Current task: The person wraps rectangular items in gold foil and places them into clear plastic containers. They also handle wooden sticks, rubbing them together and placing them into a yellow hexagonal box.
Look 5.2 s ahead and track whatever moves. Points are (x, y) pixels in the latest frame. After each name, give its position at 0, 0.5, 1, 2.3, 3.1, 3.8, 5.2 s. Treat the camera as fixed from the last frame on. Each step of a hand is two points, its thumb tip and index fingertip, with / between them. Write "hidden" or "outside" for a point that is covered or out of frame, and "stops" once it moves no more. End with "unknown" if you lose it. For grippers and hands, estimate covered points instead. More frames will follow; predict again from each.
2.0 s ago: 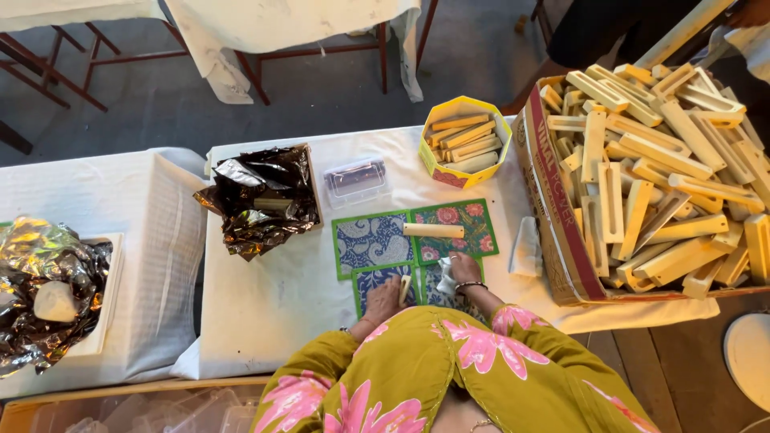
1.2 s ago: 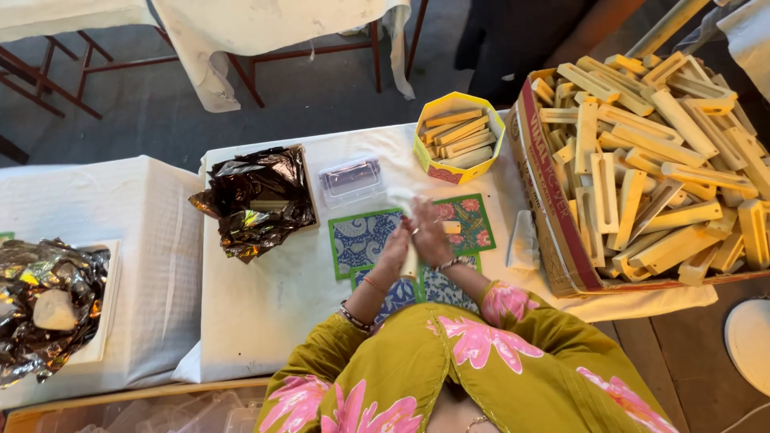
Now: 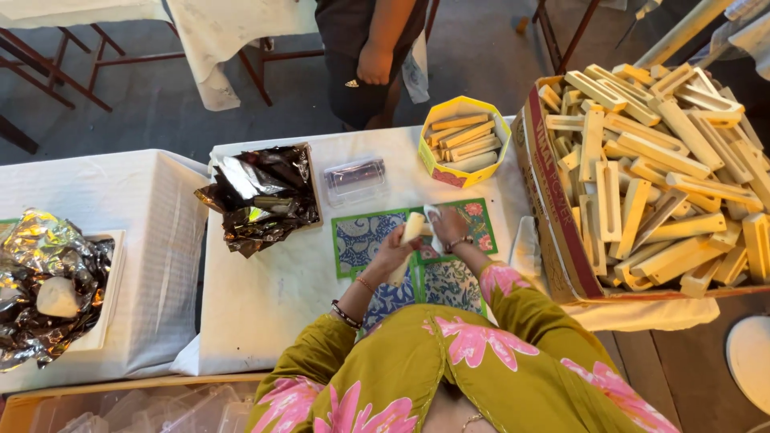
pale wooden stick: (407, 244) (368, 256) (395, 230) (400, 210) (402, 204) (445, 234) (438, 244)
pale wooden stick with hole: (427, 229) (422, 237) (407, 235) (409, 187) (403, 205) (448, 232) (440, 241)
small white wiping cloth: (434, 229) (428, 240) (409, 214) (516, 235) stops
gold and silver foil sheet: hidden hidden hidden hidden hidden (258, 180) (288, 126)
left hand: (421, 240)/(420, 230) (378, 244)/(373, 246) (400, 216)/(413, 221) (372, 168)/(382, 162) (388, 168)/(399, 169) (242, 195)/(235, 202) (333, 131)/(333, 128)
right hand: (431, 209)/(436, 212) (425, 250)/(433, 239) (412, 214)/(418, 208) (434, 193)/(424, 194) (410, 217)/(411, 215) (448, 238)/(449, 240) (446, 257)/(453, 252)

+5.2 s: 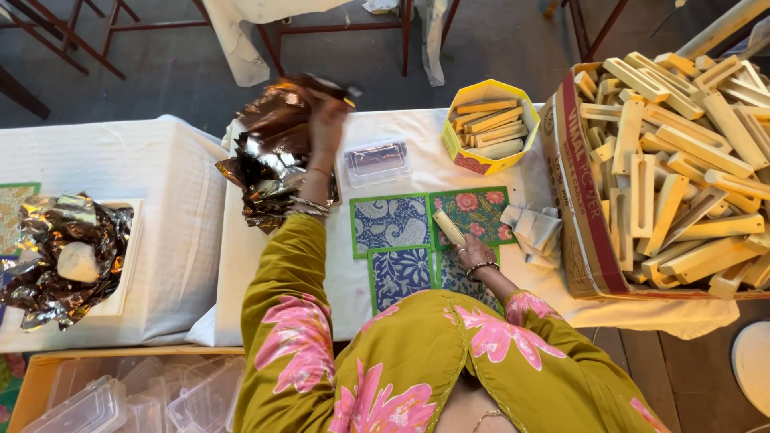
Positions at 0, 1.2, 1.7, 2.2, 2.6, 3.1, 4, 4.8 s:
pale wooden stick: (448, 230) (446, 164) (432, 222) (418, 191) (403, 267) (419, 218) (454, 220) (472, 205)
pale wooden stick with hole: (450, 227) (449, 163) (435, 221) (422, 189) (403, 265) (423, 215) (458, 220) (475, 205)
gold and silver foil sheet: (301, 102) (404, 174) (409, 233) (426, 198) (412, 242) (400, 216) (418, 240) (436, 218)
left hand: (347, 110)/(347, 107) (419, 159)/(430, 164) (425, 205)/(443, 218) (382, 177)/(413, 175) (377, 229)/(386, 237) (394, 207)/(423, 213) (402, 233)/(405, 204) (410, 230)/(414, 208)
right hand: (456, 244)/(462, 238) (447, 174)/(441, 175) (436, 226)/(428, 227) (433, 207)/(431, 198) (422, 273)/(419, 265) (432, 229)/(425, 218) (458, 221)/(443, 225) (473, 210)/(466, 209)

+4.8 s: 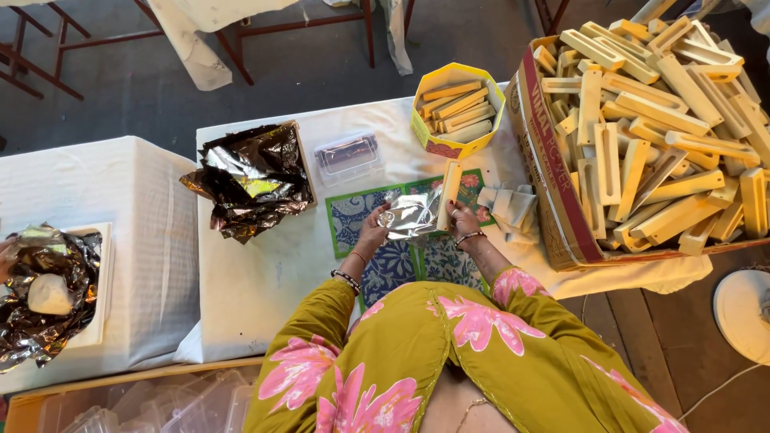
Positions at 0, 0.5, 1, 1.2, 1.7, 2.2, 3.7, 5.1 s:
pale wooden stick: (448, 196) (457, 195) (424, 195) (408, 221) (420, 199) (425, 232) (426, 235) (404, 239)
pale wooden stick with hole: (450, 196) (459, 195) (425, 194) (409, 220) (421, 198) (426, 231) (427, 233) (404, 237)
small white wiping cloth: (507, 206) (507, 206) (507, 206) (507, 206) (507, 206) (507, 206) (457, 189) (66, 199)
gold and silver foil sheet: (414, 213) (414, 219) (406, 232) (409, 230) (412, 229) (409, 225) (413, 225) (411, 245)
left hand: (389, 228)/(391, 205) (396, 234)/(372, 208) (392, 240)/(378, 210) (389, 240)/(370, 209) (399, 261)/(400, 240) (404, 236)/(410, 217) (410, 243)/(410, 217) (30, 210)/(65, 204)
right hand: (449, 201)/(442, 200) (458, 196)/(450, 196) (430, 213)/(439, 200) (423, 235)/(425, 220) (433, 214)/(440, 205) (458, 213)/(458, 204) (452, 198)/(451, 196) (416, 251)/(411, 234)

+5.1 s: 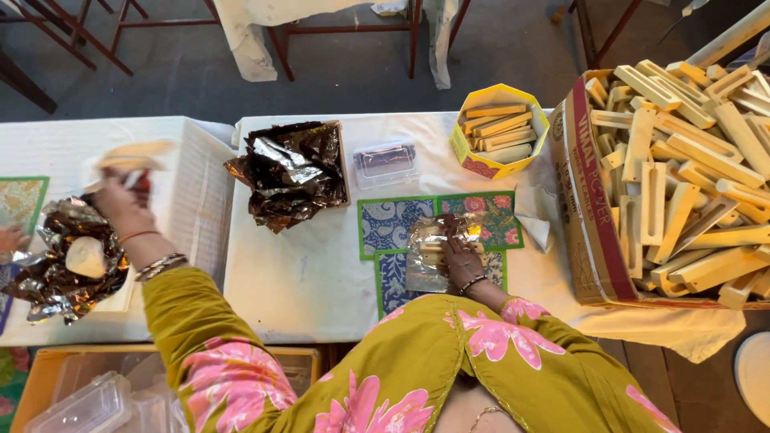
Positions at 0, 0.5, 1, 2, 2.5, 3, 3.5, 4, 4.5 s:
small white wiping cloth: (130, 160) (97, 172) (55, 187) (68, 230) stops
right hand: (446, 258)/(443, 239) (439, 265)/(439, 239) (437, 259)/(436, 235) (435, 256)/(436, 238) (442, 249)/(441, 237) (452, 232)/(445, 226) (455, 242)/(450, 238) (448, 256)/(446, 251) (452, 274)/(446, 250)

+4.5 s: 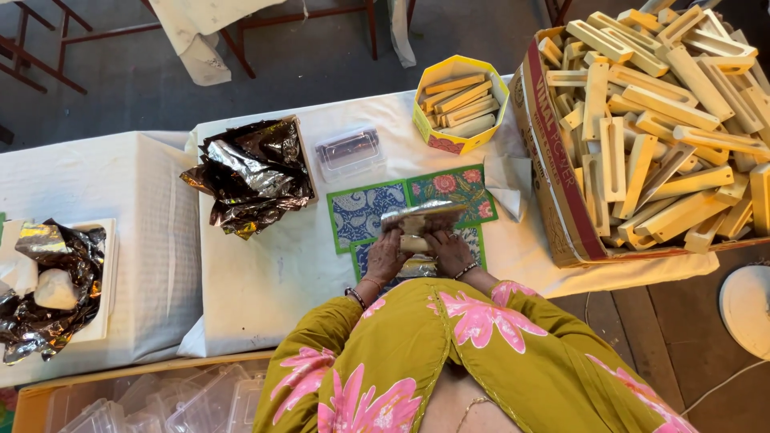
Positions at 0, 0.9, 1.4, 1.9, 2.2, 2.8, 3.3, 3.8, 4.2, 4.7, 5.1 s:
pale wooden stick: (415, 244) (414, 208) (405, 234) (404, 241) (404, 241) (406, 238) (413, 245) (404, 257) (409, 253) (413, 255) (414, 244)
pale wooden stick with hole: (415, 243) (414, 206) (405, 233) (404, 239) (404, 240) (406, 236) (413, 243) (404, 255) (408, 252) (413, 254) (413, 243)
gold and silver foil sheet: (420, 231) (415, 224) (419, 221) (417, 217) (417, 218) (419, 219) (414, 218) (403, 217) (403, 216) (410, 218) (406, 212)
left hand: (412, 253)/(404, 234) (399, 256)/(403, 233) (406, 263)/(402, 255) (404, 266)/(403, 261) (406, 262)/(406, 256) (412, 274)/(408, 260) (407, 240)/(409, 228) (397, 233)/(386, 212) (410, 276)/(404, 254) (401, 260)/(403, 254) (403, 242)/(403, 235)
right hand: (435, 257)/(425, 234) (426, 218)/(427, 206) (417, 241)/(413, 224) (420, 253)/(412, 231) (416, 250)/(411, 232) (418, 248)/(418, 232) (419, 258)/(410, 240) (417, 260)/(409, 246) (420, 258)/(409, 247) (420, 271)/(416, 250) (421, 242)/(417, 238)

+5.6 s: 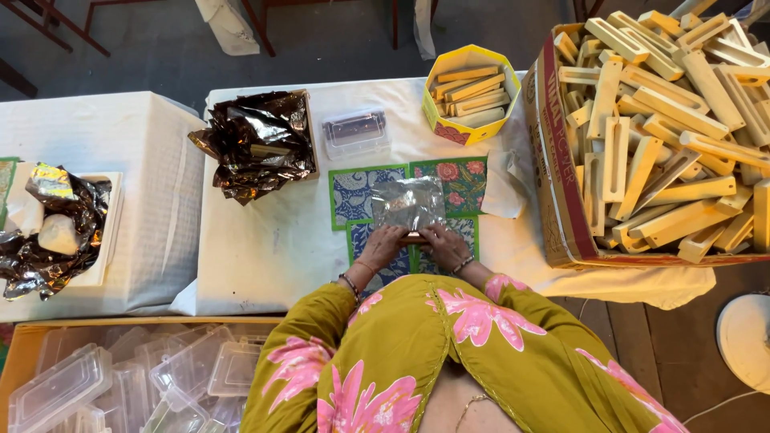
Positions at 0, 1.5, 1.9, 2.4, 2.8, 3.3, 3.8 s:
pale wooden stick: (413, 237) (399, 192) (382, 147) (400, 182) (413, 206) hidden hidden
pale wooden stick with hole: (413, 236) (400, 191) (384, 145) (401, 181) (413, 205) hidden hidden
gold and silver foil sheet: (408, 208) (398, 192) (383, 144) (395, 172) (411, 222) (407, 207) (408, 221)
left hand: (403, 241)/(407, 229) (399, 198)/(367, 186) (380, 141)/(387, 138) (337, 150)/(316, 141) (395, 211)/(403, 197) (415, 232)/(416, 228) (378, 199)/(402, 207)
right hand: (421, 244)/(419, 230) (413, 212)/(418, 200) (399, 173)/(399, 162) (421, 172)/(431, 166) (421, 214)/(421, 199) (428, 198)/(428, 182) (428, 232)/(424, 218)

